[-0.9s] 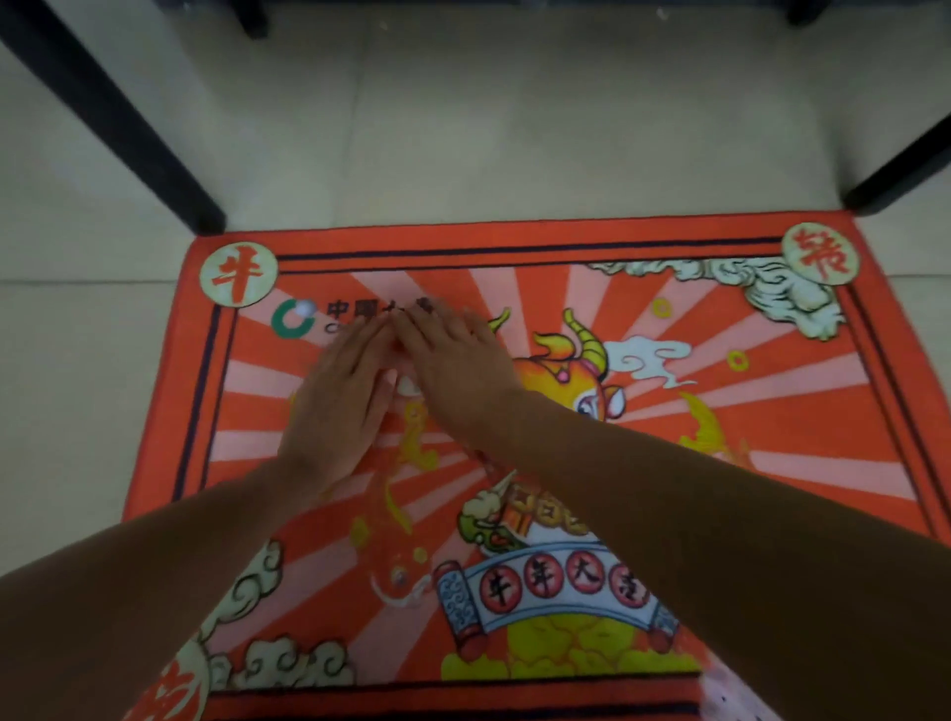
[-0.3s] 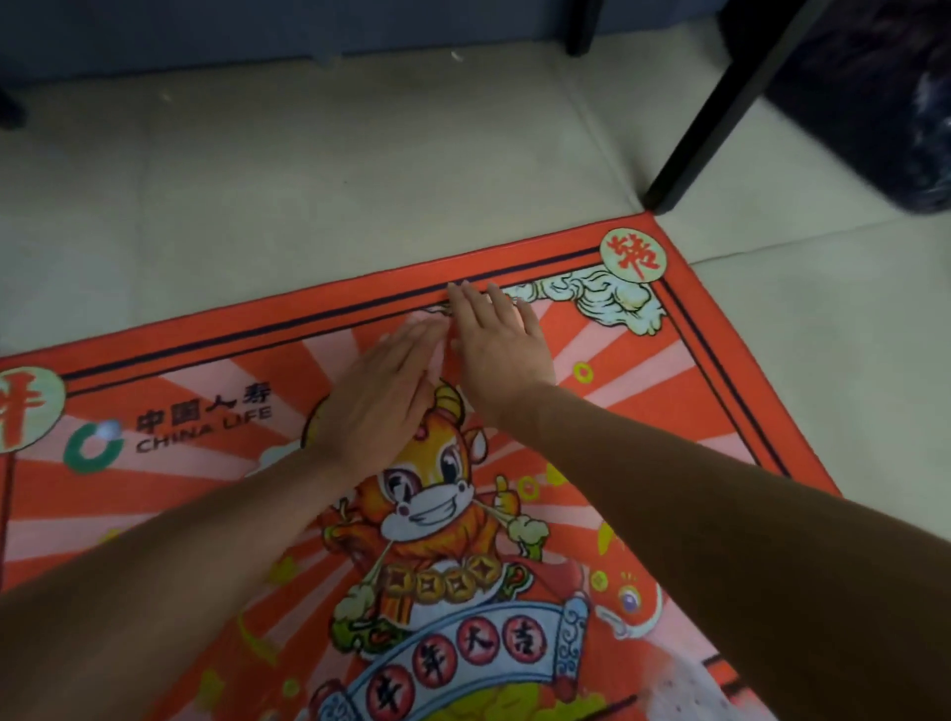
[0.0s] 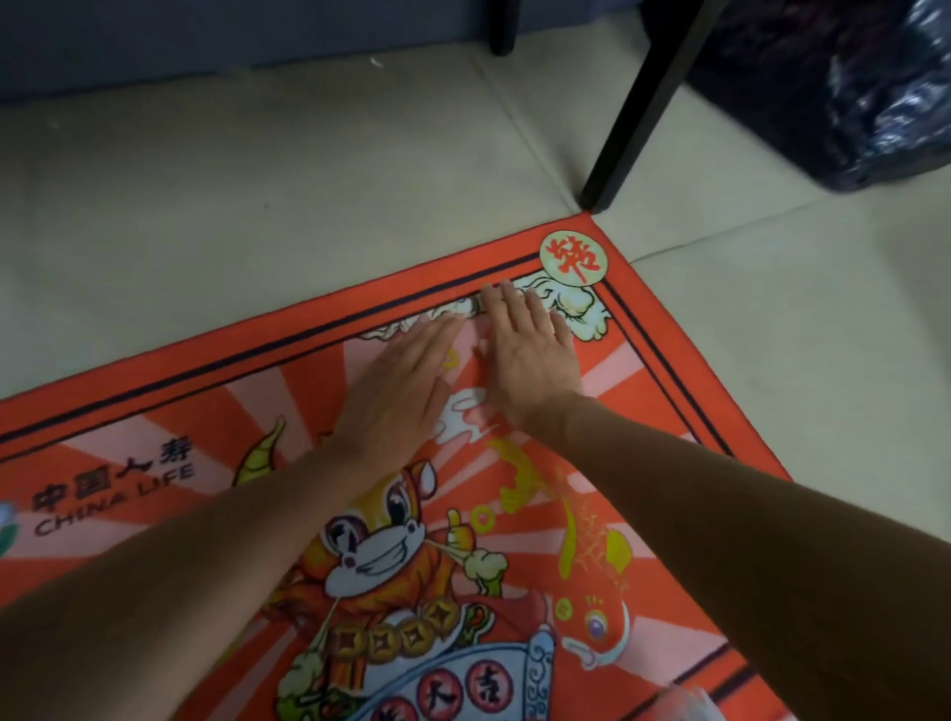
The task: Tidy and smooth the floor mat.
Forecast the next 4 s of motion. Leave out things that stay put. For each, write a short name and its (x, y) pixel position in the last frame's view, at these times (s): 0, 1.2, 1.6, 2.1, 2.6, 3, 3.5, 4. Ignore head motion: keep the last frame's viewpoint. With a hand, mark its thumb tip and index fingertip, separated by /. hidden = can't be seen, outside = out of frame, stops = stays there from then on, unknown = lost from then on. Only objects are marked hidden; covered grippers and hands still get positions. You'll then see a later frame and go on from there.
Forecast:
left hand: (445, 368)/(453, 318) (563, 271)/(554, 228) (563, 270)/(560, 234) (558, 271)/(560, 229) (605, 335)/(592, 289) (599, 328)/(599, 284) (687, 427)/(663, 374) (680, 446)/(715, 409)
right hand: (482, 351)/(493, 275) (578, 274)/(588, 236) (573, 256)/(580, 218) (596, 303)/(600, 262) (612, 309)/(606, 269) (688, 444)/(685, 385) (700, 438)/(690, 387) (756, 527)/(748, 463)

